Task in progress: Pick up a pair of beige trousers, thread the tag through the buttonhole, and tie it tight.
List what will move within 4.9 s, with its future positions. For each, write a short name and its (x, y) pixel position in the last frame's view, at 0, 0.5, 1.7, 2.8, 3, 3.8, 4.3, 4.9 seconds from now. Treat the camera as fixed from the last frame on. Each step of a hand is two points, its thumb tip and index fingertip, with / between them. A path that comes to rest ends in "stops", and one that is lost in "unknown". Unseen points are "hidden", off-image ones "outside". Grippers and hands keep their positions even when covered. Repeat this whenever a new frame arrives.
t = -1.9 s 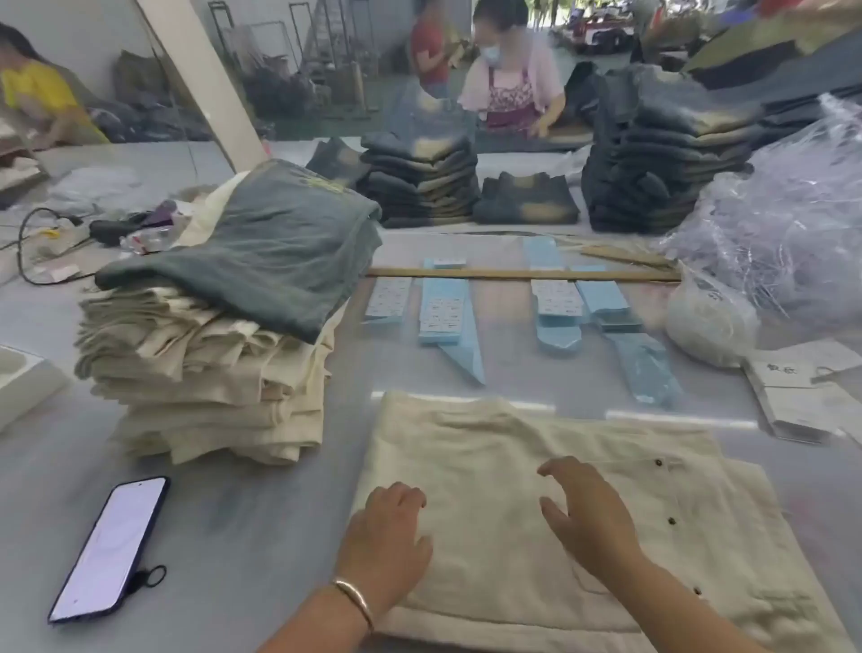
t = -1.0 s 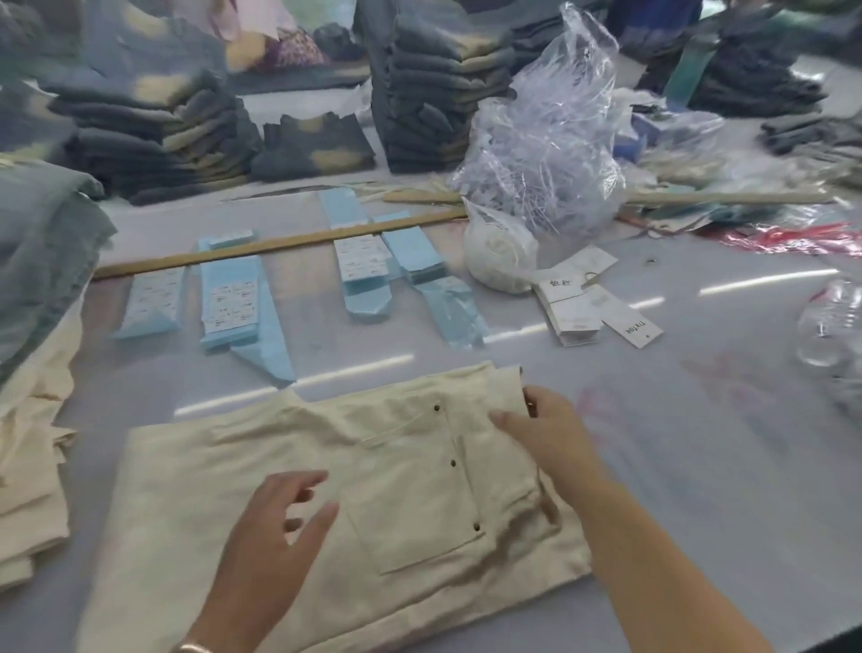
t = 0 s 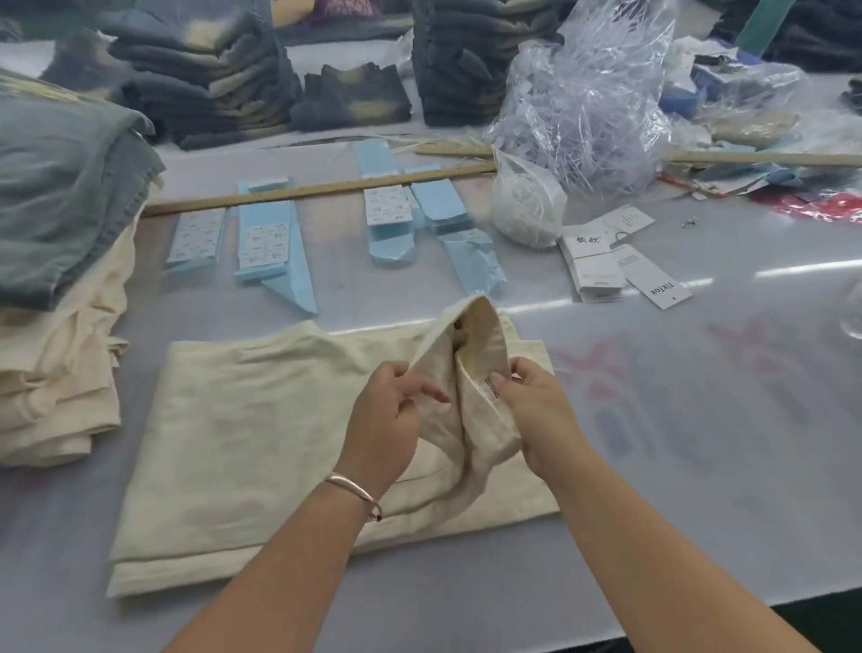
beige trousers: (337, 444) (335, 437) (341, 439) (363, 453) (385, 455) stops
blue sticker backing sheet: (264, 240) (264, 240) (264, 240) (264, 240) (264, 240) (265, 232) (291, 228) (290, 228)
left hand: (404, 404)/(447, 397) (426, 414)/(440, 382) (470, 407)/(456, 410) (457, 417)/(463, 391) (389, 406)/(401, 392) (274, 258)/(275, 262) (329, 266)/(323, 277) (317, 256)/(312, 276)
right hand: (488, 376)/(480, 376) (496, 411)/(513, 388) (474, 387)/(476, 399) (541, 411)/(529, 406) (537, 357)/(539, 349) (586, 287)/(588, 275) (579, 273)/(589, 285) (592, 272)/(589, 278)

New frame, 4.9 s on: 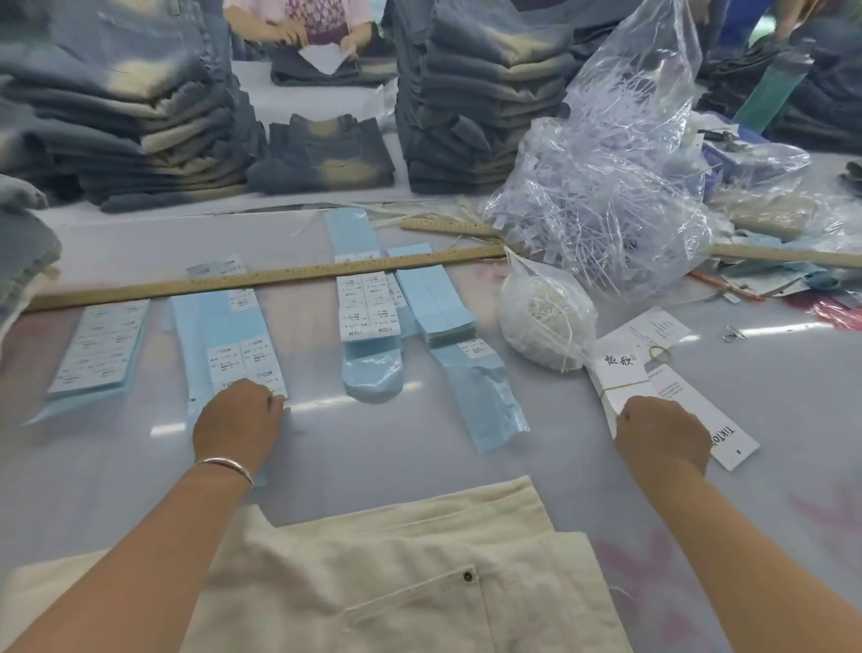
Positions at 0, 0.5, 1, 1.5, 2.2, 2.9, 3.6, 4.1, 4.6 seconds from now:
white paper hang tag: (629, 386) (629, 390) (652, 409) (636, 393) (339, 485) (348, 497) (372, 511) (366, 505) (348, 488)
blue sticker backing sheet: (232, 350) (236, 352) (236, 350) (232, 348) (219, 348) (208, 346) (229, 365) (232, 378) (228, 383)
small white size sticker: hidden hidden hidden hidden hidden (205, 363) (224, 395) (231, 420) (230, 429)
left hand: (269, 391)/(261, 418) (268, 401)/(262, 429) (267, 398)/(265, 418) (252, 397)/(259, 406) (266, 387)/(251, 379) (249, 372)/(223, 409) (249, 406)/(224, 382) (209, 410)/(229, 405) (233, 411)/(226, 411)
right hand: (637, 418)/(632, 423) (625, 415)/(633, 421) (703, 355)/(706, 344) (687, 434)/(666, 438) (354, 479)/(353, 479) (380, 456)/(368, 454) (303, 414)/(314, 456) (293, 408)/(289, 384) (265, 427)/(246, 386)

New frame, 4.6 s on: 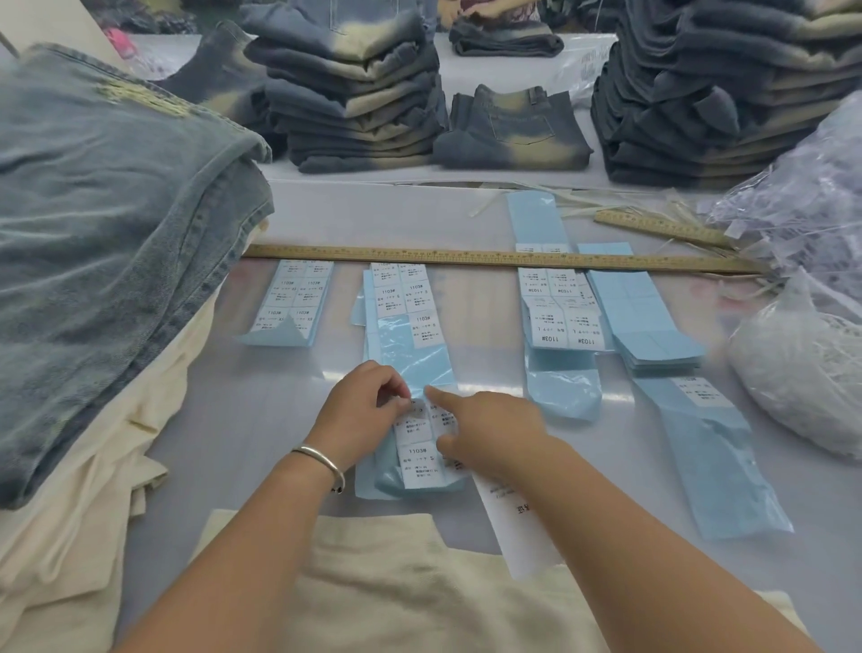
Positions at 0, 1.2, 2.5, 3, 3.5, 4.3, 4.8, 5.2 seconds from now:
white paper hang tag: (515, 518) outside hidden hidden hidden outside outside outside
small white size sticker: (411, 421) hidden hidden hidden hidden outside outside outside

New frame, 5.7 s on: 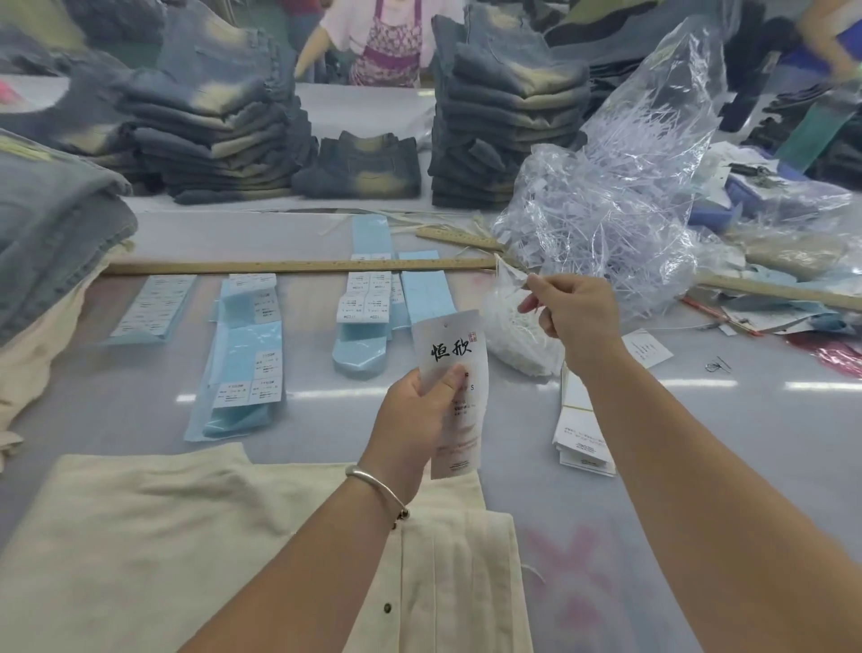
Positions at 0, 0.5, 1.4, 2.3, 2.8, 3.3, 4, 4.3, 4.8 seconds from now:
white paper hang tag: (451, 393) (411, 515) outside hidden hidden hidden outside outside outside
small white size sticker: (457, 390) (422, 511) outside hidden hidden hidden hidden hidden hidden
thin white tag string: (525, 279) (471, 541) outside outside hidden outside outside outside outside
left hand: (463, 364)/(472, 367) (423, 465)/(464, 447) outside unknown
right hand: (534, 275)/(523, 288) (459, 457)/(442, 510) outside outside unknown

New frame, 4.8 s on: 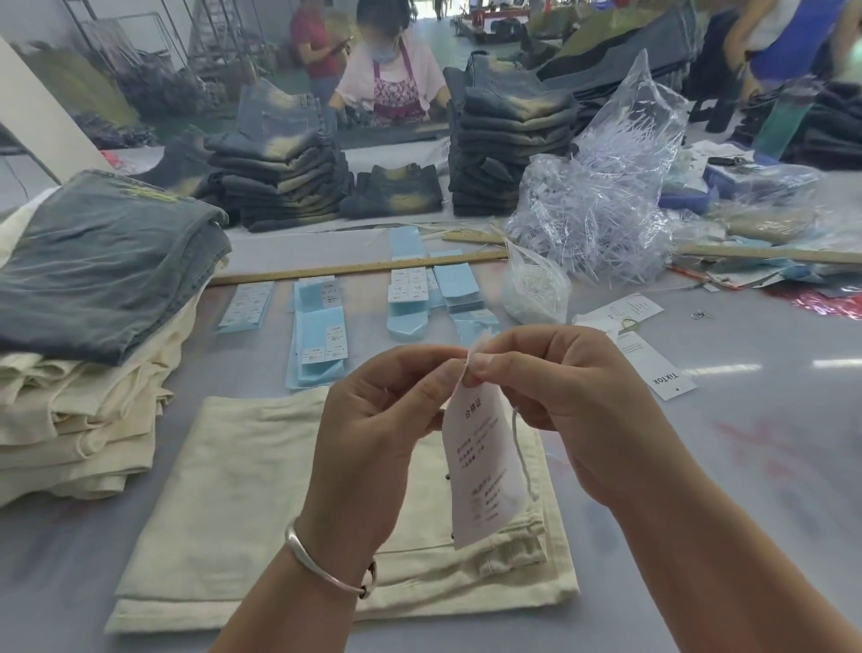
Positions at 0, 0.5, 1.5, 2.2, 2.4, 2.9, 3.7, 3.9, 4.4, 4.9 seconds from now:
white paper hang tag: (482, 458) (546, 497) (618, 542) (607, 509) (615, 520) (605, 540) (601, 527) (589, 509) (556, 517) (562, 521)
thin white tag string: (501, 397) (501, 401) (524, 459) (502, 492) (507, 500) (500, 501) (505, 498) (499, 493) (522, 493) (512, 470)
left hand: (459, 366)/(473, 352) (469, 370)/(469, 372) (510, 499)/(510, 490) (502, 499)/(498, 495) (507, 506)/(502, 497) (487, 504)/(502, 489) (498, 489)/(504, 497) (487, 486)/(488, 497) (474, 457)/(476, 462) (489, 465)/(493, 466)
right hand: (474, 364)/(472, 386) (486, 382)/(472, 360) (530, 458)/(540, 471) (504, 489)/(515, 509) (515, 498)/(519, 511) (510, 497)/(511, 516) (512, 511)/(517, 524) (512, 499)/(500, 506) (542, 502)/(543, 495) (533, 470)/(519, 466)

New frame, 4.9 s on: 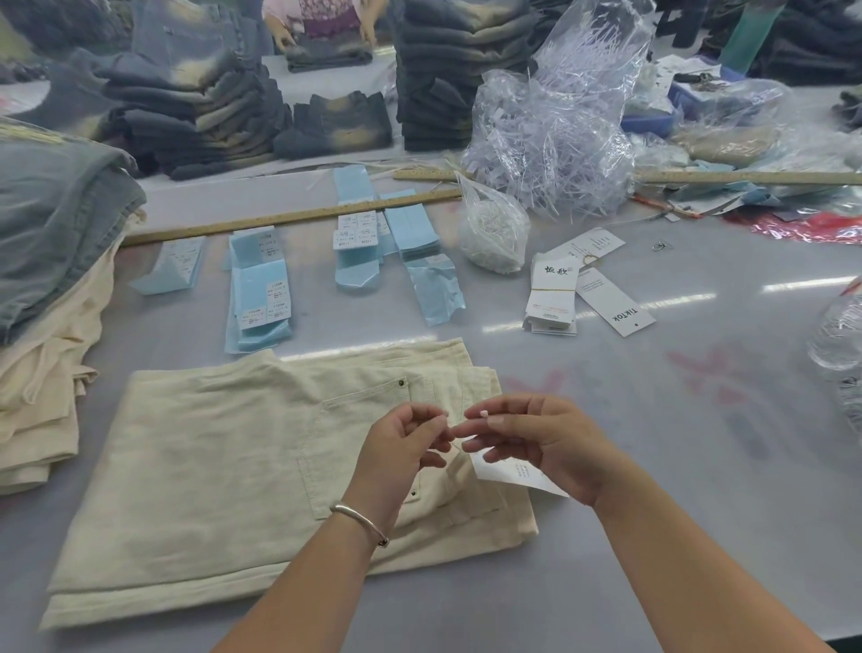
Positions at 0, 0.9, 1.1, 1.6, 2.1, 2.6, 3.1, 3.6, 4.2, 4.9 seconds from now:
white paper hang tag: (516, 471) (504, 463) (505, 464) (500, 460) (495, 463) (492, 465) (509, 453) (526, 442) (473, 442) (481, 461)
left hand: (441, 420)/(445, 421) (449, 417)/(455, 424) (451, 420)/(455, 424) (451, 411)/(457, 419) (456, 421)/(460, 426) (453, 423)/(461, 426) (460, 432)/(466, 432) (470, 434)/(476, 428) (454, 436)/(457, 452) (458, 436)/(464, 450)
right hand: (485, 423)/(471, 420) (467, 420)/(463, 426) (465, 419)/(464, 425) (468, 418)/(466, 416) (465, 418)/(462, 415) (459, 432)/(466, 419) (466, 432)/(471, 425) (459, 429)/(459, 422) (473, 436)/(467, 429) (469, 438)/(463, 435)

